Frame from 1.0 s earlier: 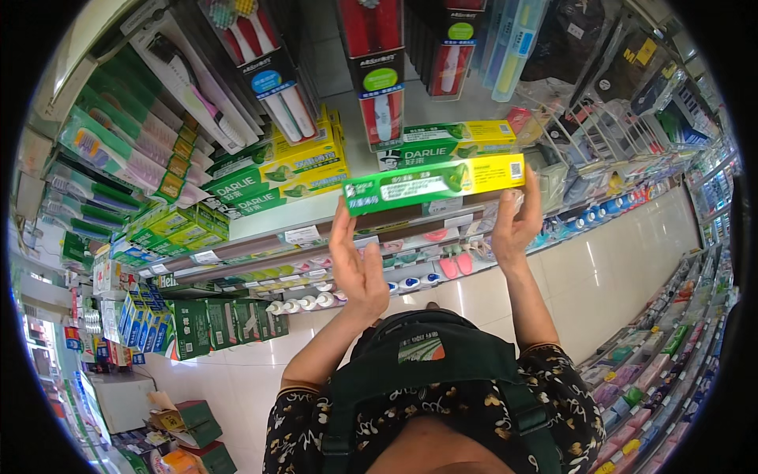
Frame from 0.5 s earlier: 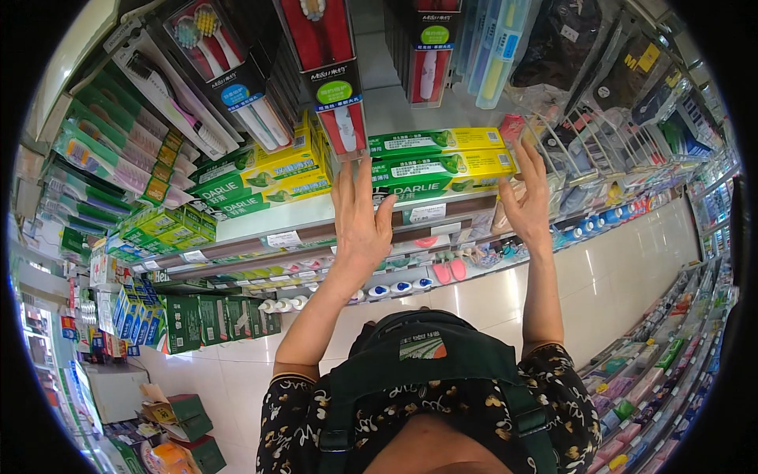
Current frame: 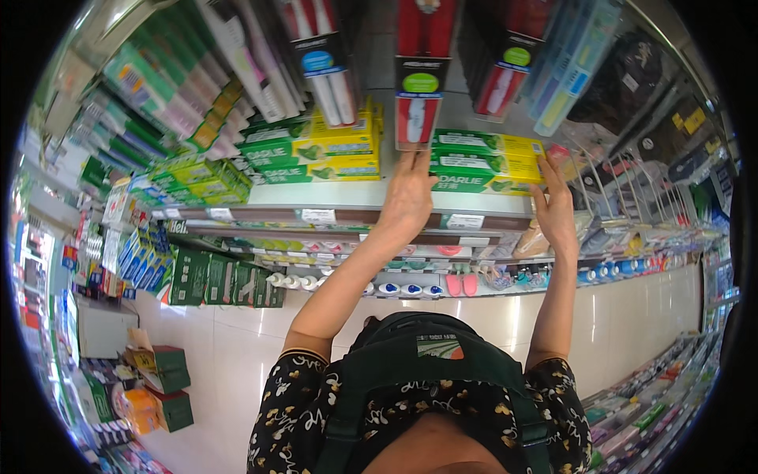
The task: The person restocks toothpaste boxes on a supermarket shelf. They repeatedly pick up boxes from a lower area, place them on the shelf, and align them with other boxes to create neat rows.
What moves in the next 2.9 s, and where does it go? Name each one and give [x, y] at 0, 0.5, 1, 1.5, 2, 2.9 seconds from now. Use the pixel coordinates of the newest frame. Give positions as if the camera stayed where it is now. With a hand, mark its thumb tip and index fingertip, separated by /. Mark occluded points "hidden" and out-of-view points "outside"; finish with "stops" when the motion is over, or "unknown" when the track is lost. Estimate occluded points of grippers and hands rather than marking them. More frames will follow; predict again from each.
green and yellow Darlie toothpaste box: [486, 173] [471, 167] stops
green and yellow Darlie toothpaste box: [309, 149] [309, 149] [319, 160] [480, 198] [479, 185] [479, 184]
left hand: [432, 179]/[426, 145] [275, 170]/[237, 157] [260, 173]/[241, 161] [406, 213]/[397, 186] [413, 198]/[404, 177] [274, 170]/[268, 159]
right hand: [533, 188]/[542, 160] [376, 189]/[392, 144] [383, 197]/[402, 159] [543, 211]/[558, 200] [542, 203]/[551, 194] [357, 190]/[380, 151]

